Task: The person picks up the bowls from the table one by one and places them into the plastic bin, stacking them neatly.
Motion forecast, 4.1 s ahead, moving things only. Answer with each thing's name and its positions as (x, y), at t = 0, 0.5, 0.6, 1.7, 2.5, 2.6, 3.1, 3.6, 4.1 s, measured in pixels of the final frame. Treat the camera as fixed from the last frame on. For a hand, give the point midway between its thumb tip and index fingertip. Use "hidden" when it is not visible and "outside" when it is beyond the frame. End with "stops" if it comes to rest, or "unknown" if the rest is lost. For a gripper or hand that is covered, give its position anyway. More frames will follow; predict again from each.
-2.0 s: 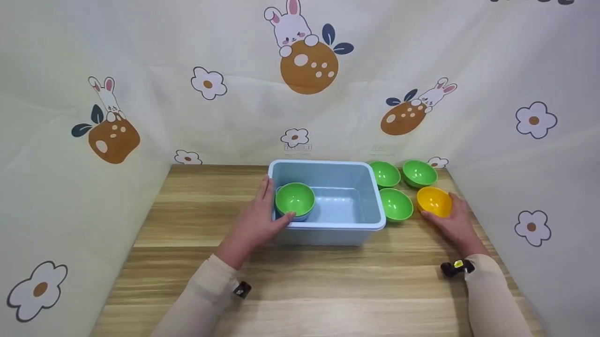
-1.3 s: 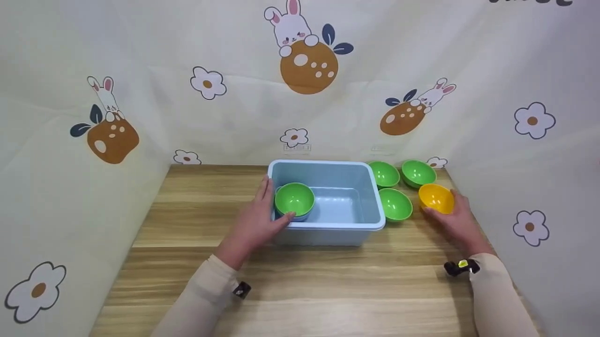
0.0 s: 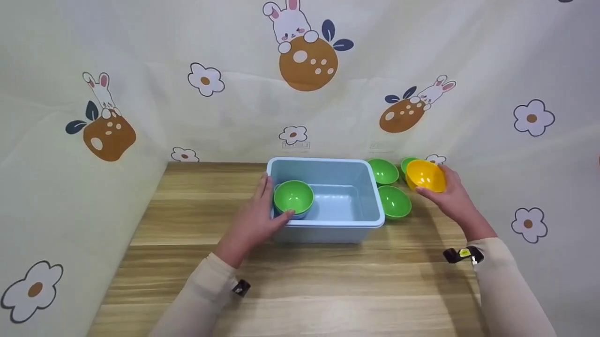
yellow plastic bowl: (426, 177) (415, 171) (413, 170) (391, 167) (368, 166) (363, 166) (346, 169) (328, 168) (313, 169)
right hand: (425, 178) (415, 172) (413, 171) (389, 169) (365, 169) (360, 169) (343, 172) (324, 170) (309, 171)

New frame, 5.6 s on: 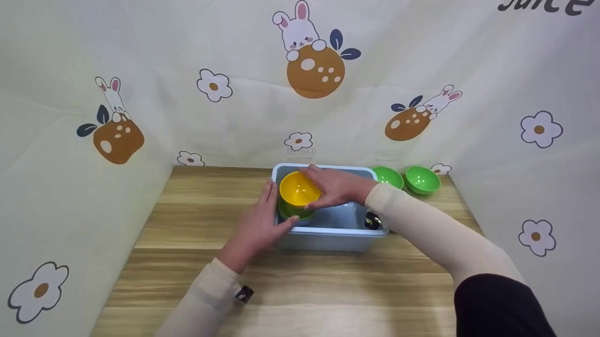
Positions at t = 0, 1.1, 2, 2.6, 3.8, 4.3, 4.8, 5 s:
right hand: (296, 191) (292, 201) (294, 206) (315, 190) (397, 202) (402, 208) stops

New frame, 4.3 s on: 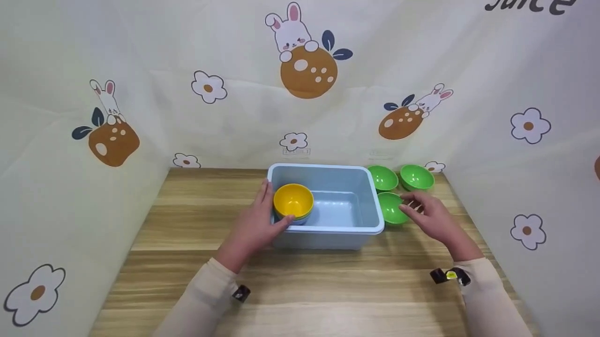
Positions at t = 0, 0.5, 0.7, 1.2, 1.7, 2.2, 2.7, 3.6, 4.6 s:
green plastic bowl: (393, 209) (393, 209) (393, 209) (393, 209) (391, 207) (392, 206) (392, 206) (404, 193) (403, 183)
right hand: (396, 205) (398, 206) (397, 204) (391, 206) (387, 209) (389, 210) (390, 209) (405, 196) (401, 186)

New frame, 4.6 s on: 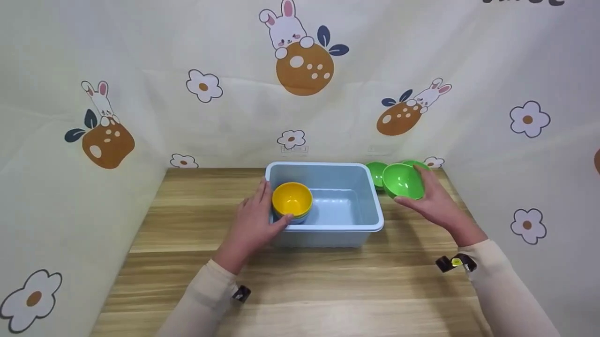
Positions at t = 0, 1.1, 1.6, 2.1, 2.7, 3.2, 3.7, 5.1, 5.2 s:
green plastic bowl: (402, 182) (381, 179) (371, 178) (359, 176) (346, 176) (327, 175) (314, 178) (295, 189) (292, 190)
right hand: (400, 183) (379, 181) (368, 180) (356, 178) (343, 177) (325, 176) (310, 180) (290, 192) (290, 194)

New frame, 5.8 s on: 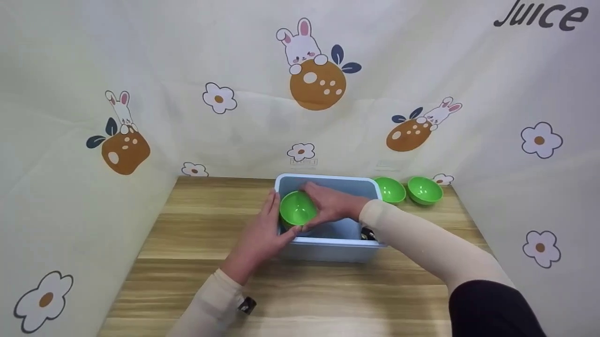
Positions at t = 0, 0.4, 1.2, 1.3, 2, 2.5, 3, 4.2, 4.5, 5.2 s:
right hand: (295, 213) (295, 214) (306, 206) (312, 204) (366, 196) (396, 201) (406, 205) (430, 192) (427, 193) (421, 192)

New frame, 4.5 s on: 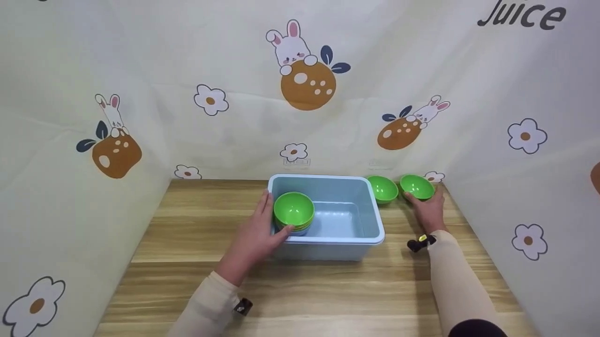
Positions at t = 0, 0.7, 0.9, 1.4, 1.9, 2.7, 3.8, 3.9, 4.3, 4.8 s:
green plastic bowl: (416, 188) (417, 188) (417, 188) (419, 187) (417, 185) (398, 174) (353, 179) (348, 180) (327, 187) (311, 190)
right hand: (419, 191) (413, 190) (413, 190) (416, 189) (416, 186) (398, 175) (350, 181) (346, 182) (325, 189) (309, 192)

